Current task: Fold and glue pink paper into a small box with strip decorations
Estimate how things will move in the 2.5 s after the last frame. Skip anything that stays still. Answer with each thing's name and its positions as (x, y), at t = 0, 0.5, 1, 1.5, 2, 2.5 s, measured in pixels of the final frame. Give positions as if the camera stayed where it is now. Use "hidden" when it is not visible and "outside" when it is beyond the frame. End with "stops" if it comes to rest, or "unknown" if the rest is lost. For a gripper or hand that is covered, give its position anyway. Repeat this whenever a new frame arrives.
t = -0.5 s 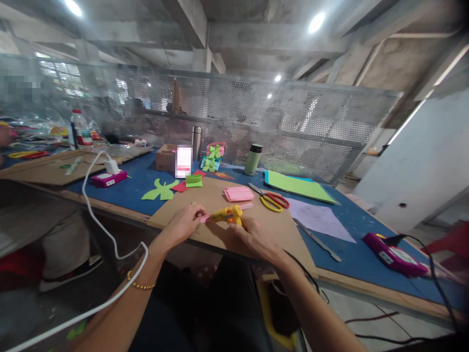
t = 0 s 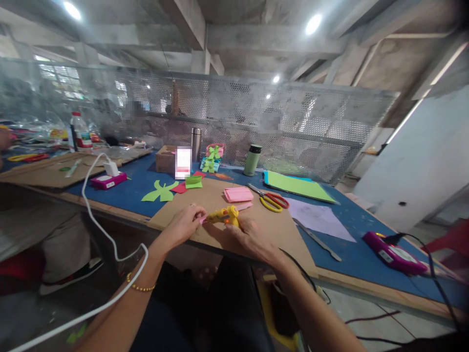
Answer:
yellow hot glue gun: (229, 214) (282, 214) (328, 214) (335, 234) stops
long pink paper strip: (204, 218) (205, 218) (226, 212) (226, 213) (222, 215) (223, 215)

